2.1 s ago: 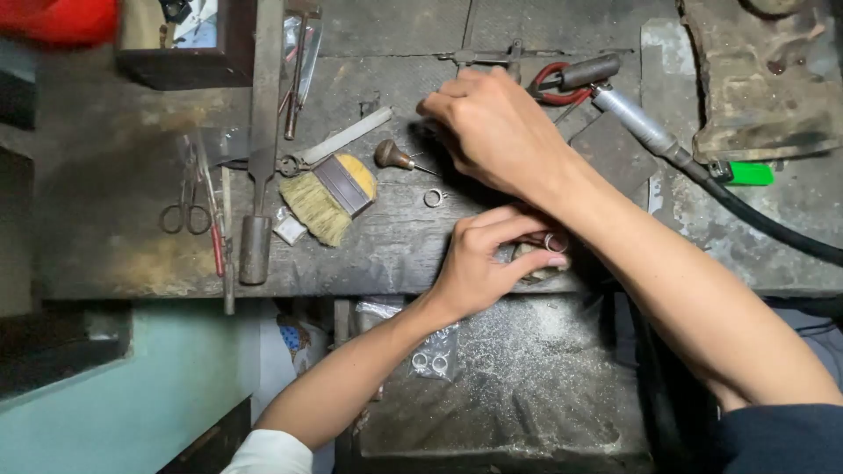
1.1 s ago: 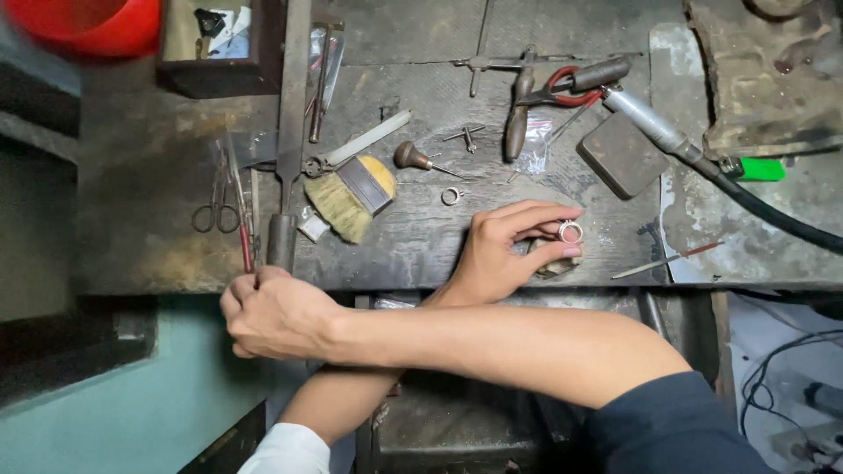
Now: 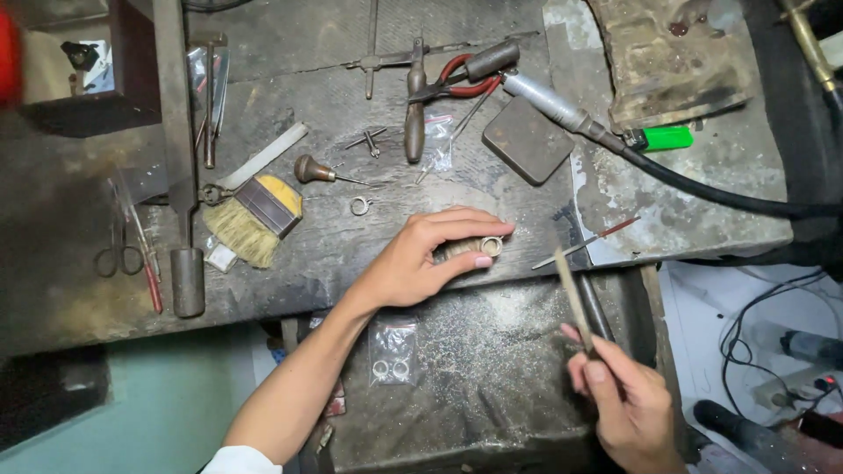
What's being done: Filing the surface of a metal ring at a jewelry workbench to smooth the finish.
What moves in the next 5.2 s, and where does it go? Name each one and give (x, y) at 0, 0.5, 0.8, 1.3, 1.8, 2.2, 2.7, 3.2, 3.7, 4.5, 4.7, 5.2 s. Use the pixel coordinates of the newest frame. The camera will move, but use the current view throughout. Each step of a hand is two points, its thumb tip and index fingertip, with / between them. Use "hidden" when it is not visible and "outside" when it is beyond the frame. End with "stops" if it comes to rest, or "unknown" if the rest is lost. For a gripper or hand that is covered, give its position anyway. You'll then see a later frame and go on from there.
slim metal hand file: (577, 313) (532, 281) (531, 278) (498, 244) (509, 258) (487, 240) (499, 251) (503, 253) (498, 246) (501, 250) (471, 221) (489, 241)
left hand: (490, 259)/(512, 230) (491, 257)/(503, 224) (490, 253)/(503, 226) (489, 253)/(501, 228) stops
right hand: (590, 365)/(573, 325) (564, 316)/(556, 293) (566, 314)/(557, 295) (544, 276)/(530, 257) (563, 293)/(542, 277) (539, 275)/(515, 268) (546, 285)/(526, 279) (549, 287)/(529, 281) (543, 276)/(526, 273) (551, 284)/(531, 280) (524, 256)/(504, 252) (531, 275)/(516, 268)

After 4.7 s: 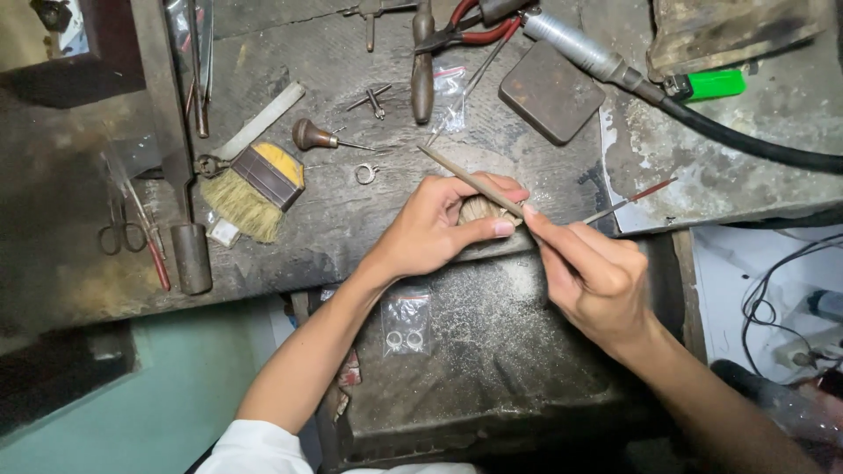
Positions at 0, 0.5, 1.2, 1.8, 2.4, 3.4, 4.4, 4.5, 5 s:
slim metal hand file: (489, 192) (508, 215) (496, 190) (517, 222) (488, 195) (501, 204) (513, 219) (517, 220) (494, 195)
right hand: (548, 230)/(525, 226) (555, 251)/(538, 243) (545, 227)/(528, 221) (563, 253)/(547, 248) (545, 230)/(524, 224) (556, 238)/(537, 230) (563, 253)/(546, 245) (565, 249)/(550, 244) (546, 230)/(529, 224)

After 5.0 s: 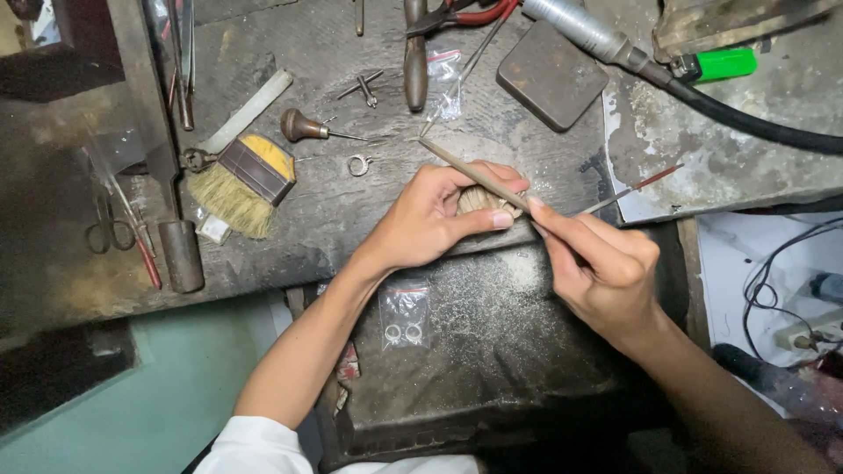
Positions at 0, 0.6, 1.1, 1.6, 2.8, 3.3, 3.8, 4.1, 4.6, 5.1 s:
slim metal hand file: (490, 184) (516, 213) (504, 200) (491, 187) (586, 237) (538, 244) (516, 200) (531, 227) (525, 220) (522, 220)
left hand: (502, 219)/(516, 192) (503, 222)/(515, 193) (504, 223)/(515, 194) (504, 223)/(516, 192) (509, 214)/(525, 183) (503, 216)/(500, 198) (506, 216)/(515, 195) stops
right hand: (544, 220)/(527, 215) (565, 248)/(550, 245) (559, 234)/(538, 231) (547, 226)/(529, 221) (617, 317)/(624, 284) (572, 305)/(572, 284) (559, 258)/(557, 236) (574, 283)/(571, 264) (568, 278)/(565, 258) (566, 277)/(563, 258)

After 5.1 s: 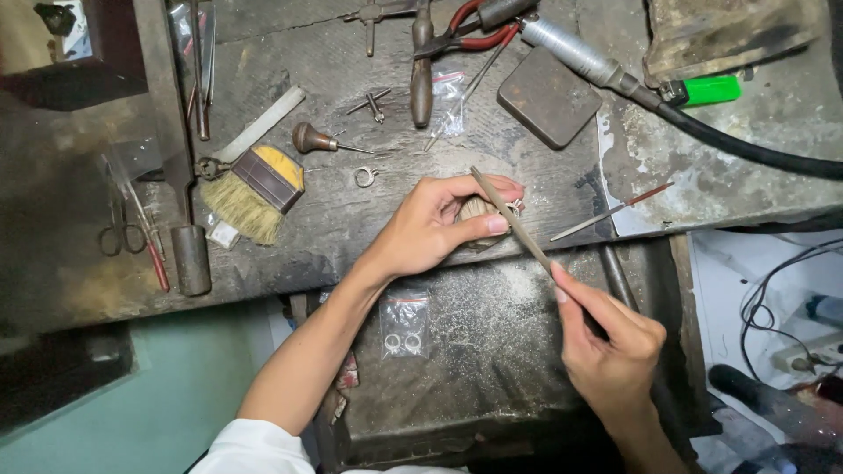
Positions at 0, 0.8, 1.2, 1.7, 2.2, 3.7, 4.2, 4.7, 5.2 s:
silver ring: (507, 211) (509, 213) (508, 214) (508, 215) (508, 215) (498, 230) stops
slim metal hand file: (520, 232) (495, 185) (498, 189) (492, 182) (497, 184) (512, 239) (506, 219) (505, 213) (508, 231)
left hand: (504, 226)/(517, 203) (506, 231)/(512, 209) (506, 231)/(513, 209) (506, 231)/(513, 207) (506, 227)/(517, 203) (510, 246)/(493, 212) (507, 239)/(497, 220) (507, 240)/(498, 223) (509, 239)/(501, 227)
right hand: (562, 288)/(559, 269) (545, 242)/(529, 227) (544, 244)/(530, 234) (538, 238)/(526, 226) (546, 244)/(532, 227) (534, 300)/(534, 275) (538, 280)/(534, 257) (537, 275)/(533, 249) (540, 289)/(538, 264)

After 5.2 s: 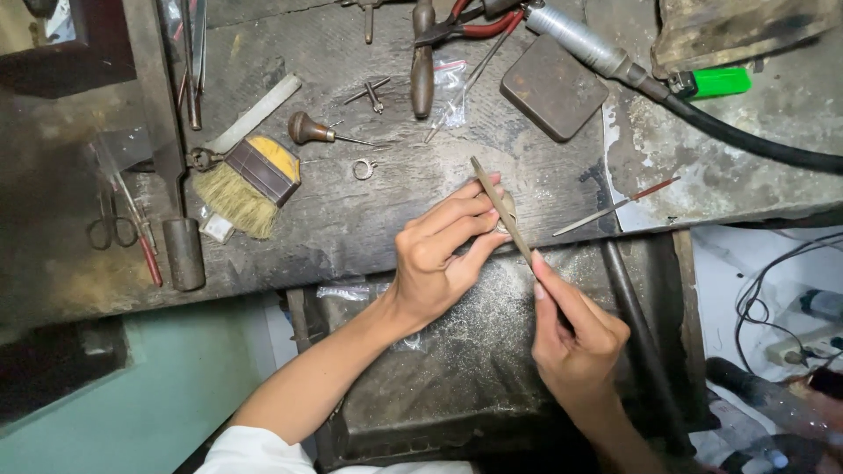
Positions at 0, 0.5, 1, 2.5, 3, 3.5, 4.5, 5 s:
slim metal hand file: (510, 224) (508, 217) (501, 191) (503, 203) (511, 219) (508, 203) (506, 214) (496, 196)
right hand: (541, 284)/(540, 258) (539, 276)/(537, 250) (535, 256)/(532, 227) (534, 264)/(534, 239) (540, 280)/(541, 255) (546, 263)/(535, 236) (538, 271)/(536, 247) (535, 257)/(531, 233)

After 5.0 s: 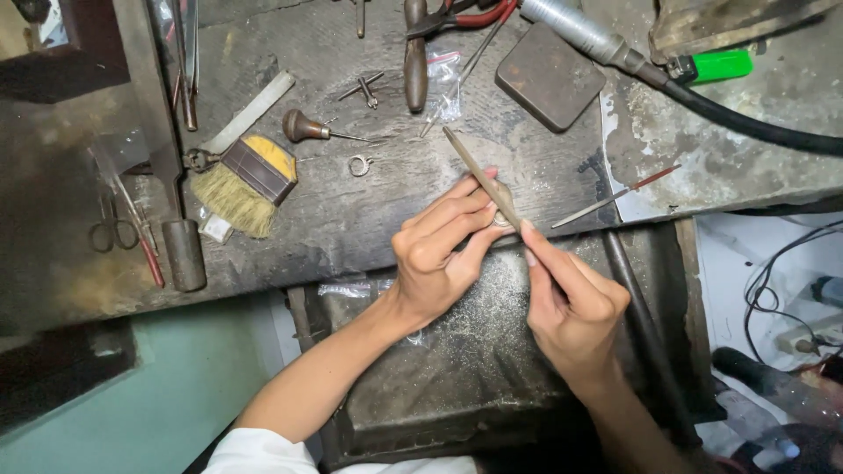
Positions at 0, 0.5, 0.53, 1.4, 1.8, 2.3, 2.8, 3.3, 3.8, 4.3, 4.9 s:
silver ring: (502, 217) (501, 219) (501, 218) (505, 216) (504, 216) (506, 218) (508, 218) (504, 216) (495, 208) (479, 195) (473, 191)
slim metal hand file: (491, 190) (508, 215) (508, 214) (498, 182) (497, 186) (497, 185) (496, 182) (626, 217) (697, 121) (690, 99) (696, 120)
left hand: (507, 222)/(497, 214) (510, 223)/(501, 215) (509, 223)/(500, 216) (510, 223)/(499, 215) (510, 223)/(501, 215) (511, 223)/(499, 217) (513, 222)/(501, 216) (521, 231)/(499, 212) (496, 217)/(496, 192) (471, 203)/(477, 185) (472, 201)/(476, 173)
right hand: (533, 251)/(527, 226) (550, 272)/(537, 248) (549, 267)/(536, 243) (540, 242)/(526, 216) (542, 248)/(526, 222) (540, 246)/(527, 218) (538, 243)/(525, 214) (652, 278)/(658, 259) (734, 177)/(738, 158) (720, 149)/(729, 139) (605, 232)/(566, 214)

